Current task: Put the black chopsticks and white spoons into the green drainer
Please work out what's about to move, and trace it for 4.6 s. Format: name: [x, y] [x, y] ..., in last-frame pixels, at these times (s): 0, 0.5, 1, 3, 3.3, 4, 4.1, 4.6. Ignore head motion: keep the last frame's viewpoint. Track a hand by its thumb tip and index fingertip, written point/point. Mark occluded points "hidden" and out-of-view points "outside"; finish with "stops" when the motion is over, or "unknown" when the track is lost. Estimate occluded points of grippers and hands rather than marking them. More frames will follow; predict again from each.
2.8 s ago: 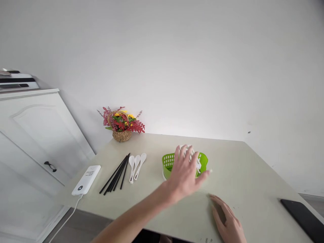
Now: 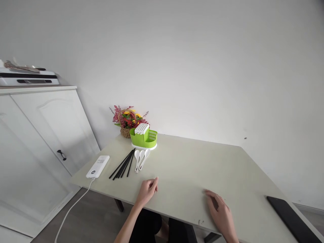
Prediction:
pair of black chopsticks: hidden hidden hidden [124, 163] [124, 163] [126, 160] [126, 158] [127, 156]
left hand: [159, 178]/[156, 192] [159, 177]/[156, 191] [159, 177]/[157, 191] [122, 167]/[119, 165] [123, 166]/[119, 167] [120, 166]/[119, 169] [121, 166]/[120, 169] [120, 163]/[121, 163]
right hand: [209, 198]/[206, 195] [212, 197]/[209, 198] [213, 199]/[211, 206] [213, 205]/[211, 205] stops

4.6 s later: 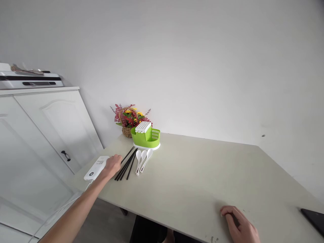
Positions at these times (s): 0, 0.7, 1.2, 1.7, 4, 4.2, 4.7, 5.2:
pair of black chopsticks: [127, 156] [169, 165] [192, 180] [222, 200] [212, 205] [206, 199] [179, 179] [178, 170]
bunch of black chopsticks: [127, 165] [127, 165] [127, 165] [127, 165] [122, 159] [130, 159] [171, 170] [175, 171]
left hand: [119, 164]/[120, 164] [171, 175]/[171, 177] [193, 190]/[193, 191] [205, 207]/[212, 206] [119, 171]/[119, 168] [128, 169]/[128, 171] [167, 182]/[166, 178] [171, 187]/[173, 180]
right hand: [227, 214]/[224, 216] [226, 214]/[223, 215] [216, 204]/[214, 198] [205, 200]/[198, 195] [198, 201]/[197, 212] [194, 196]/[195, 210] [177, 176]/[179, 173] [176, 175]/[177, 173]

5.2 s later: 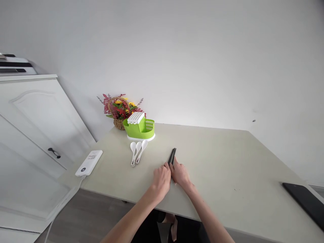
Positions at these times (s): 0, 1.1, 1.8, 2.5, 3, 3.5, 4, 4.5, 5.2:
green drainer with white rack: [139, 128] [139, 128] [139, 128] [139, 128] [139, 128] [139, 128] [140, 126] [148, 128] [189, 134]
bunch of white spoons: [137, 151] [139, 147] [156, 147] [193, 161] [193, 163] [196, 165] [194, 170] stops
bunch of black chopsticks: [170, 161] [168, 170] stops
left hand: [167, 176]/[169, 170] [142, 154]/[135, 154] [154, 156]/[155, 155] [188, 175]/[192, 166] [187, 177]/[191, 168] [193, 176]/[191, 172] [154, 123]/[148, 117] [152, 125]/[148, 117] [199, 134]/[195, 124]
right hand: [171, 164]/[172, 163] [211, 180]/[208, 174] [208, 181]/[204, 176] [209, 179]/[204, 176] [209, 179]/[204, 177] stops

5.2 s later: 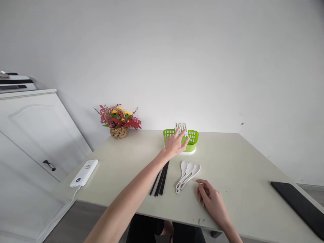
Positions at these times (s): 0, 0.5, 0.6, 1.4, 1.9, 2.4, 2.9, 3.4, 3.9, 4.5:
pair of black chopsticks: hidden hidden hidden [160, 177] [157, 160] [158, 152] [154, 154] [154, 155] [155, 155] [167, 126]
left hand: [189, 139]/[186, 130] [182, 138]/[184, 132] [172, 139]/[173, 136] [164, 166]/[160, 166] [155, 167]/[155, 166] [155, 156]/[156, 156] [153, 153]/[153, 151] [153, 155]/[155, 154] [156, 158]/[158, 159] [153, 161]/[155, 162]
right hand: [199, 184]/[195, 182] [199, 184]/[196, 183] [199, 184]/[196, 184] [199, 186]/[198, 184] [199, 186]/[198, 185] [199, 186]/[197, 185] [194, 179]/[192, 179] [159, 148]/[159, 145] [151, 144]/[154, 148] [166, 115]/[171, 120]

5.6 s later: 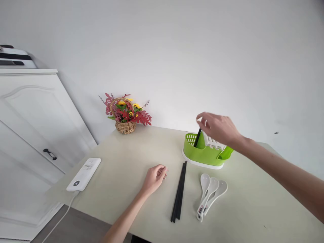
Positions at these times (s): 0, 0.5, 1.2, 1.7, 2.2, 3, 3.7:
pair of black chopsticks: hidden [182, 192] [184, 195] [183, 203] [189, 214] [210, 217] [201, 178]
left hand: [168, 168]/[168, 174] [168, 170]/[168, 175] [167, 170]/[168, 174] [176, 174]/[183, 180] [194, 187]/[195, 190] [229, 207]/[224, 210] [186, 155]/[185, 153]
right hand: [199, 123]/[197, 122] [194, 183]/[189, 186] [188, 188]/[190, 192] [188, 196]/[191, 203] [193, 214]/[197, 222] [216, 231]/[213, 235] [227, 204]/[213, 212]

